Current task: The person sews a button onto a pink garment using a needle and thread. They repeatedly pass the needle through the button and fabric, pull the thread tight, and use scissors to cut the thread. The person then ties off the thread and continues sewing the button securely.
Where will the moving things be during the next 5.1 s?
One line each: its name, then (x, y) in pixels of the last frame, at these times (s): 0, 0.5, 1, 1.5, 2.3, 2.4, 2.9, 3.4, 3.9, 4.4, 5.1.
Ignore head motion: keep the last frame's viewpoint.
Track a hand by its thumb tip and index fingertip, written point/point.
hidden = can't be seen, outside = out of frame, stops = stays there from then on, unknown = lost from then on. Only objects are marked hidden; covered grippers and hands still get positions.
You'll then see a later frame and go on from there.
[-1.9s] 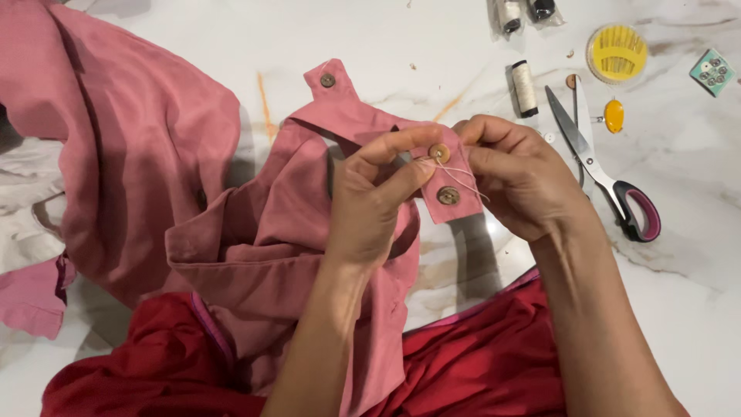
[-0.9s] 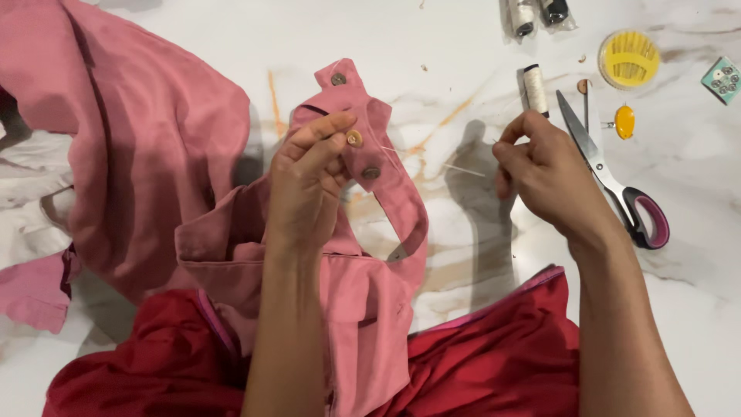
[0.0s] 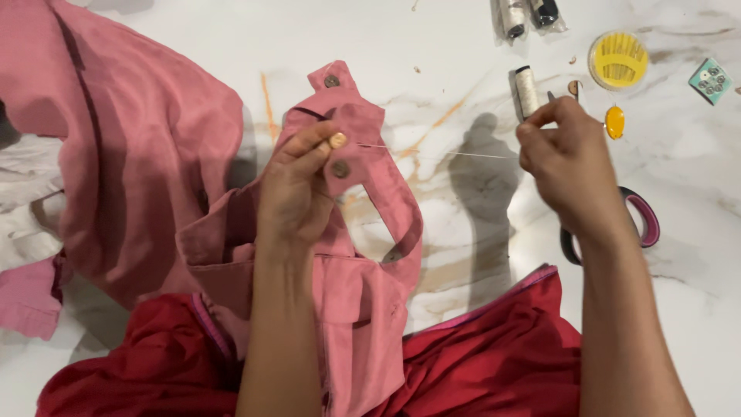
pink garment: (243, 208) (258, 209) (262, 211) (263, 211) (271, 203) (268, 202) (266, 197) (254, 201) (254, 203) (252, 202) (248, 200)
scissors with black and pink handles: (634, 211) (634, 211) (634, 211) (634, 211) (600, 161) (598, 160) (617, 149) (469, 241) (459, 232) (449, 199) (449, 196)
white thread: (446, 153) (460, 145) (447, 163) (436, 158) (402, 152) hidden hidden hidden hidden (408, 134) (412, 134)
left hand: (327, 143)/(333, 125) (353, 154)/(357, 142) (349, 147)/(350, 136) (379, 161)/(372, 158) (403, 160)/(399, 129) (403, 153)/(401, 138) (399, 129)/(394, 130) (396, 122)/(392, 129) (401, 129)/(399, 134) (406, 130)/(405, 144) (402, 133)/(395, 141)
right hand: (520, 128)/(528, 131) (557, 108)/(565, 113) (548, 134)/(550, 135) (574, 86)/(572, 92) (587, 217)/(633, 166) (592, 220)/(627, 162) (579, 187)/(615, 137) (464, 267)/(444, 263) (459, 254)/(442, 253) (451, 222)/(427, 218) (449, 213)/(438, 226)

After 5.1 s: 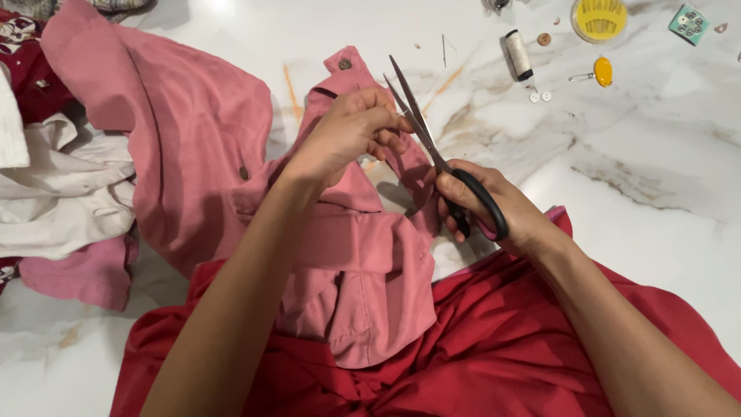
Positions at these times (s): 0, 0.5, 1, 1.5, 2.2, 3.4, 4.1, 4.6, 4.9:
scissors with black and pink handles: (439, 160) (440, 159) (441, 158) (439, 160) (438, 162) (478, 94) stops
left hand: (396, 112)/(390, 120) (392, 108)/(389, 118) (387, 104)/(392, 123) (387, 106)/(395, 122) (385, 102)/(399, 123) (384, 116)/(391, 119) (395, 121)/(399, 123) (393, 126)/(399, 132) (385, 123)/(393, 126)
right hand: (440, 175)/(434, 192) (444, 174)/(432, 190) (447, 171)/(429, 187) (443, 175)/(431, 190) (438, 180)/(431, 191) (420, 101)/(409, 103) (419, 101)/(416, 110) (423, 92)/(416, 97) (409, 114)/(404, 117)

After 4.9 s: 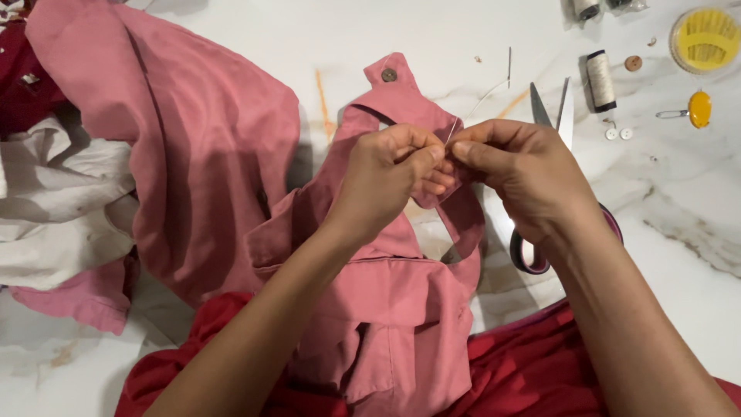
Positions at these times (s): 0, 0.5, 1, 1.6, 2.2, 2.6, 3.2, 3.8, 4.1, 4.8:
white thread: (450, 133) (448, 149) (445, 151) (448, 154) (447, 153) (448, 152) (449, 145) (454, 146) (452, 140) (448, 144)
left hand: (433, 149)/(442, 152) (433, 151)/(441, 155) (434, 144)/(439, 157) (440, 160)/(444, 165) (433, 159)/(436, 166) (430, 155)/(436, 163) (433, 162)/(440, 152) (439, 168)/(433, 165) (443, 171)/(442, 150) (438, 138)/(438, 141)
right hand: (465, 142)/(457, 144) (461, 142)/(456, 144) (463, 140)/(459, 143) (460, 142)/(455, 146) (463, 143)/(457, 148) (464, 144)/(460, 150) (467, 136)/(464, 141) (473, 128)/(465, 138) (468, 133)/(462, 136) (453, 150)/(449, 153)

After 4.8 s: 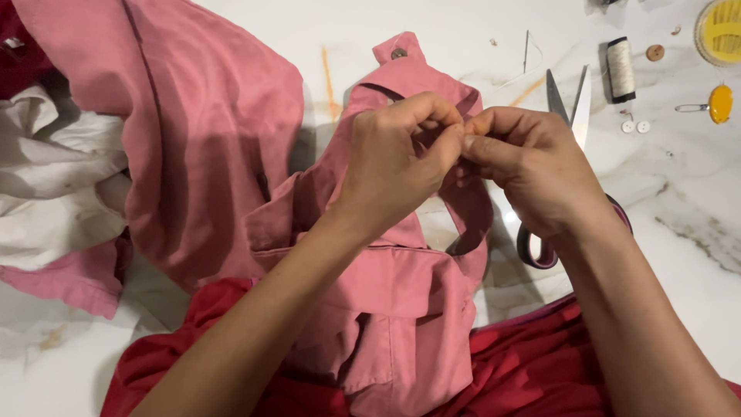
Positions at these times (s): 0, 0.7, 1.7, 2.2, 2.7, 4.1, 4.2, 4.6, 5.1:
white thread: (465, 132) (466, 123) (475, 128) (467, 127) (466, 134) (453, 141) (454, 145) (459, 141) hidden
left hand: (456, 126)/(455, 129) (456, 122)/(456, 125) (466, 127)/(464, 132) (443, 108)/(440, 120) (425, 98)/(425, 109) (437, 130)/(435, 139) (441, 127)/(435, 136) (447, 137)/(447, 138) (460, 130)/(462, 130)
right hand: (469, 139)/(465, 142) (479, 123)/(471, 123) (486, 129)/(482, 134) (511, 116)/(515, 121) (517, 121)/(511, 123) (469, 147)/(467, 159) (472, 148)/(464, 152) (473, 145)/(475, 139) (465, 148)/(463, 155)

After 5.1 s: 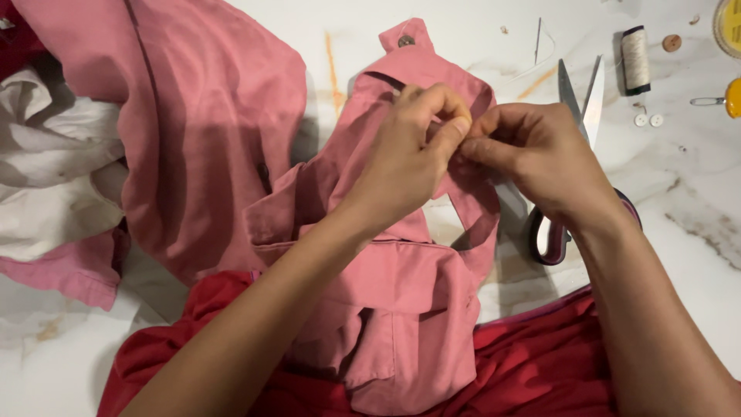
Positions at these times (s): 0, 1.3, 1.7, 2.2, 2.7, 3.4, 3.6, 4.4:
white thread: hidden (469, 133) (467, 130) (469, 119) (473, 118) (462, 119) (461, 123) (463, 129)
left hand: (464, 121)/(465, 121) (460, 135)/(457, 133) (449, 146)/(475, 103) (458, 122)/(470, 120) (463, 122)/(476, 111) (458, 132)/(468, 127) (448, 117)/(447, 113) (429, 108)/(430, 118)
right hand: (468, 140)/(466, 147) (485, 131)/(487, 131) (483, 141)/(491, 137) (487, 128)/(492, 133) (483, 123)/(497, 132) (478, 125)/(487, 131) (479, 134)/(485, 128) (483, 136)/(487, 130)

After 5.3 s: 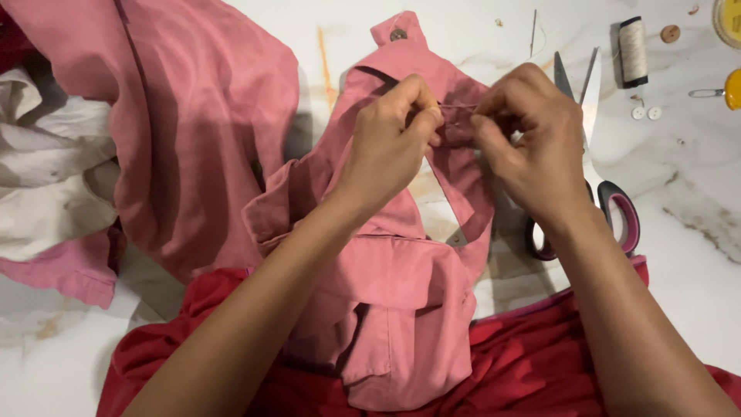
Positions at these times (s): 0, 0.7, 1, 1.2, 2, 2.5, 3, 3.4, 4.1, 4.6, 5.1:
white thread: (459, 107) (456, 114) (457, 117) (458, 120) (460, 128) (464, 124) (469, 125) (467, 121) (463, 114) (468, 117) (468, 118)
left hand: (436, 107)/(432, 117) (443, 107)/(439, 112) (455, 111)/(451, 114) (450, 107)/(452, 110) (446, 128)/(445, 123) (448, 126)/(454, 117) (458, 135)/(465, 117) (459, 127)/(450, 121) (451, 119)/(462, 103) (453, 119)/(452, 115) (446, 106)/(431, 109)
right hand: (483, 122)/(488, 121) (464, 123)/(472, 111) (460, 127)/(456, 127) (459, 126)/(455, 129) (476, 118)/(475, 119) (475, 126)/(482, 127) (480, 125)/(488, 123) (477, 130)/(474, 121) (479, 121)/(479, 124) (491, 118)/(489, 114) (497, 128)/(490, 112)

